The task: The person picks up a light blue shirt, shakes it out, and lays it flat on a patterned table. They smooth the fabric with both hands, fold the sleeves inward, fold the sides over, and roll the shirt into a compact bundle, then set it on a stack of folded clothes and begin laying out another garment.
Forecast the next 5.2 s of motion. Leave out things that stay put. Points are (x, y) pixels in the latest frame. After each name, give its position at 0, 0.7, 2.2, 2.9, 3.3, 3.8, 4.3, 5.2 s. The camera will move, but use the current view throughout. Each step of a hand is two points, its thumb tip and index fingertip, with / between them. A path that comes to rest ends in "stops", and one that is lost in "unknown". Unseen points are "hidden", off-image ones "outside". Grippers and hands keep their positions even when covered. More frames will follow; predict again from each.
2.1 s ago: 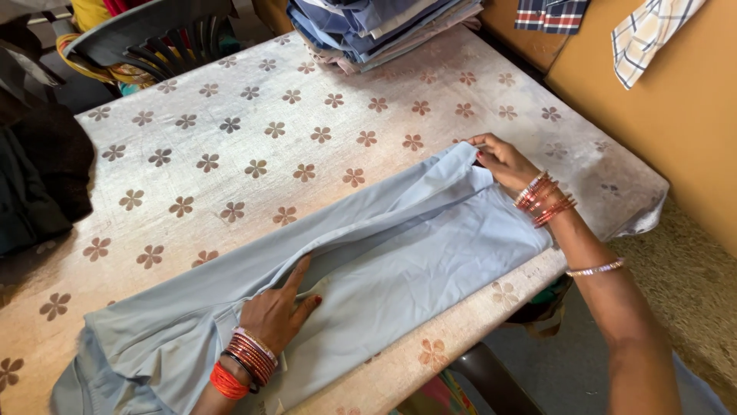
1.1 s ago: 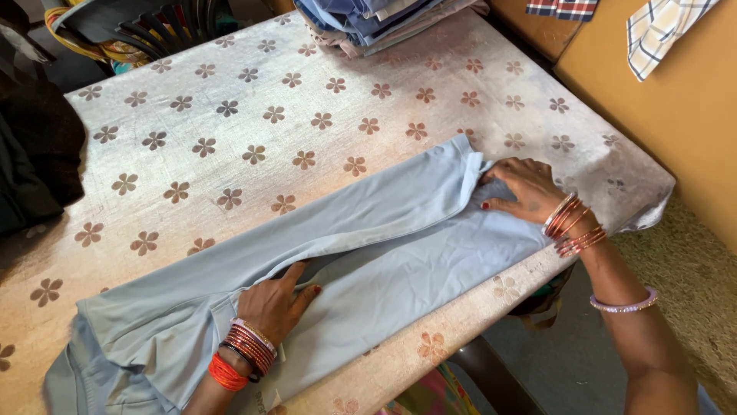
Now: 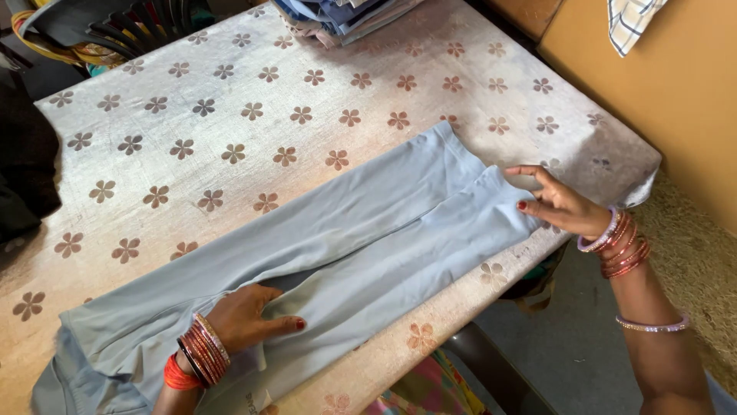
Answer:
light blue polo shirt: (317, 265) (319, 268) (318, 250) (328, 247) (318, 259) (333, 298) (306, 286) (312, 274)
left hand: (300, 323)/(279, 298) (305, 312)/(305, 296) (498, 189)/(497, 183) (516, 156)/(523, 134) (491, 178)/(507, 162) (454, 183)/(472, 167) (386, 342)/(390, 319) (404, 367)/(409, 311)
right hand: (523, 206)/(510, 170) (528, 208)/(530, 170) (531, 223)/(518, 194) (524, 236)/(521, 183) (529, 229)/(525, 211) (528, 232)/(532, 200) (431, 231)/(422, 217) (455, 281)/(442, 227)

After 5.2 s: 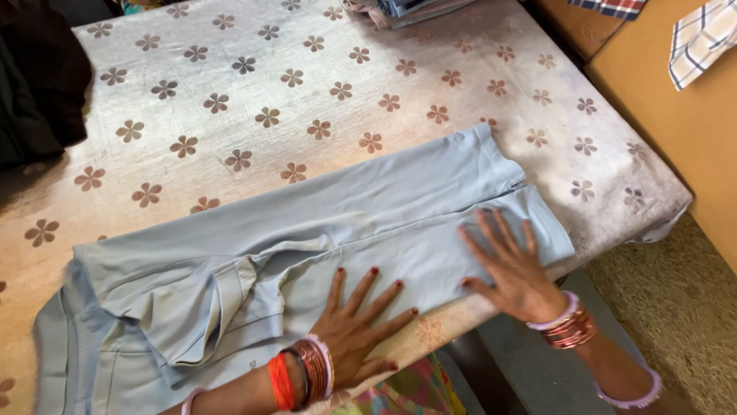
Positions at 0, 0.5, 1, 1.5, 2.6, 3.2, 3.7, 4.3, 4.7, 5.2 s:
light blue polo shirt: (322, 254) (308, 241) (297, 255) (306, 264) (335, 240) (313, 239) (306, 245) (310, 251) (306, 272) (311, 256)
left hand: (401, 361)/(415, 307) (385, 301)/(386, 249) (364, 296)/(361, 249) (283, 253)/(283, 237) (229, 257)/(233, 243) (77, 224)/(55, 228) (84, 233)/(71, 225) (86, 235)/(75, 228) (124, 284)/(122, 250) (128, 300)/(143, 256)
right hand: (463, 285)/(460, 228) (490, 252)/(496, 201) (501, 211)/(507, 169) (496, 191)/(474, 175) (495, 165)/(480, 158) (261, 332)/(215, 320) (194, 343)/(184, 333) (206, 374)/(191, 367) (218, 312)/(187, 274) (235, 219)/(232, 201)

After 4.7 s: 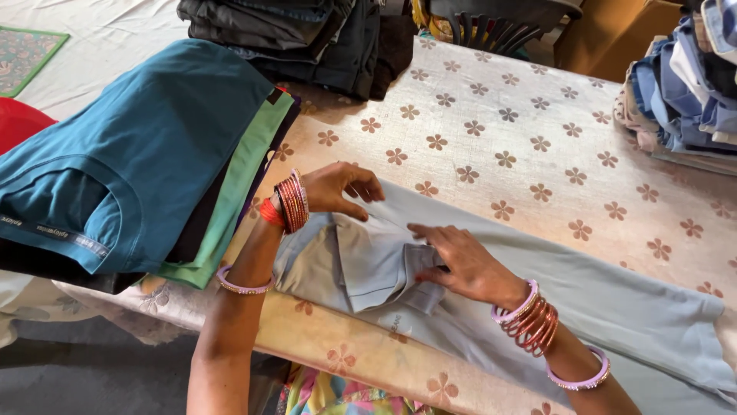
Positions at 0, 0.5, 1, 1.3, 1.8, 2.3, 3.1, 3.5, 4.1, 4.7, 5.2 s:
light blue polo shirt: (489, 300) (486, 291) (483, 292) (486, 299) (483, 298) (491, 299) (493, 296) (487, 294) (498, 294) (475, 306) (475, 293)
left hand: (366, 214)/(378, 193) (356, 226)/(375, 205) (350, 232)/(344, 229) (395, 192)/(389, 182) (404, 223)/(365, 173) (409, 228)/(369, 177) (468, 258)/(479, 215) (464, 265)/(476, 227) (463, 261)/(473, 225) (470, 268)/(479, 230) (433, 225)/(416, 178)
right hand: (409, 277)/(406, 237) (448, 223)/(449, 210) (439, 241)/(458, 206) (423, 247)/(431, 204) (413, 261)/(416, 220) (515, 296)/(530, 248) (563, 274)/(579, 236) (712, 300)/(732, 278) (532, 269)/(555, 229) (699, 314)/(715, 287) unknown

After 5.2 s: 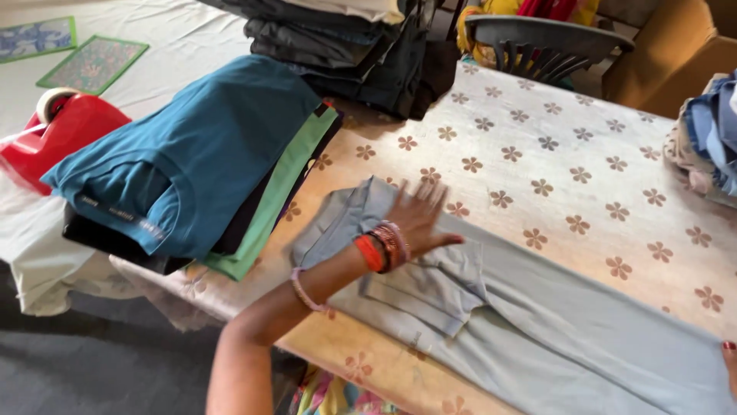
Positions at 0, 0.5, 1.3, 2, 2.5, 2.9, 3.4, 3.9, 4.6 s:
light blue polo shirt: (501, 311) (509, 316) (518, 311) (498, 301) (434, 264) (413, 259) (413, 254) (418, 258) (424, 259)
left hand: (463, 240)/(449, 193) (422, 235)/(404, 192) (421, 233)/(407, 194) (416, 217)/(409, 173) (298, 241)/(301, 197) (278, 260)/(287, 215) (301, 254)/(312, 212) (389, 300)/(398, 273) (497, 380)/(503, 372)

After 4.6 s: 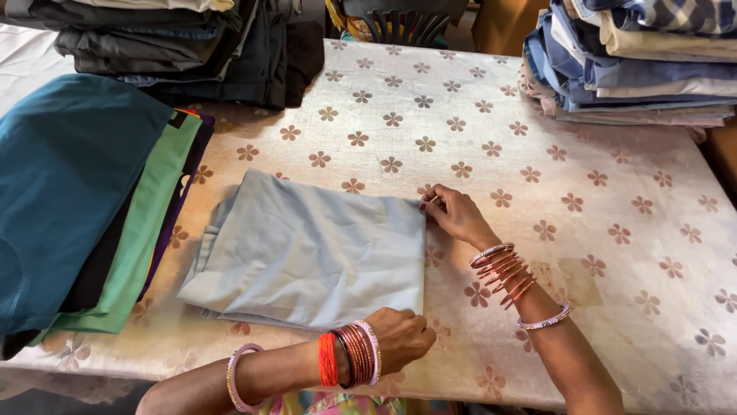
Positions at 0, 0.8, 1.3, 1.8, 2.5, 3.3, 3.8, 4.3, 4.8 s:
light blue polo shirt: (317, 254) (441, 256) (447, 266) (446, 269) (446, 257) (452, 266) (440, 265) (440, 269) (444, 273)
left hand: (409, 346)/(413, 336) (551, 297)/(564, 291) (376, 180)/(365, 182) (373, 194)/(362, 193) (390, 356)/(398, 325) (401, 354)/(390, 332) (422, 333)/(422, 264) (425, 308)/(411, 250) (403, 241)/(388, 195)
right hand: (421, 208)/(426, 205) (533, 194)/(533, 191) (528, 198)/(525, 192) (537, 201)/(537, 203) (562, 352)/(563, 329) (585, 354)/(583, 335) (470, 314)/(478, 257) (504, 283)/(524, 231) (496, 226)/(513, 194)

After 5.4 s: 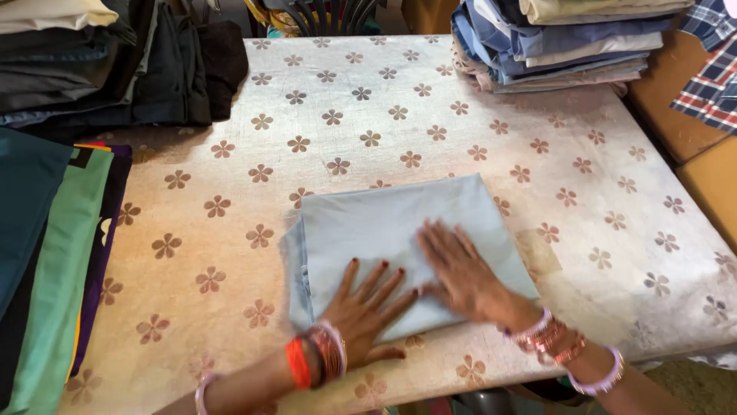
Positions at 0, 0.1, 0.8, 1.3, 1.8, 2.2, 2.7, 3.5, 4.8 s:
light blue polo shirt: (405, 251) (403, 256) (404, 272) (406, 268) (413, 267) (407, 259) (410, 129) (390, 239) (389, 233)
left hand: (405, 339)/(403, 272) (396, 363)/(401, 298) (395, 263)/(385, 215) (330, 212)/(318, 186) (331, 218)/(320, 196) (322, 203)/(315, 196) (298, 121)/(301, 116) (296, 273)/(311, 266) (327, 268)/(308, 252)
right hand: (425, 274)/(432, 219) (436, 299)/(436, 242) (422, 248)/(423, 201) (458, 189)/(476, 159) (463, 201)/(479, 178) (476, 188)/(484, 181) (502, 157)/(506, 147) (516, 263)/(492, 264) (373, 244)/(362, 242)

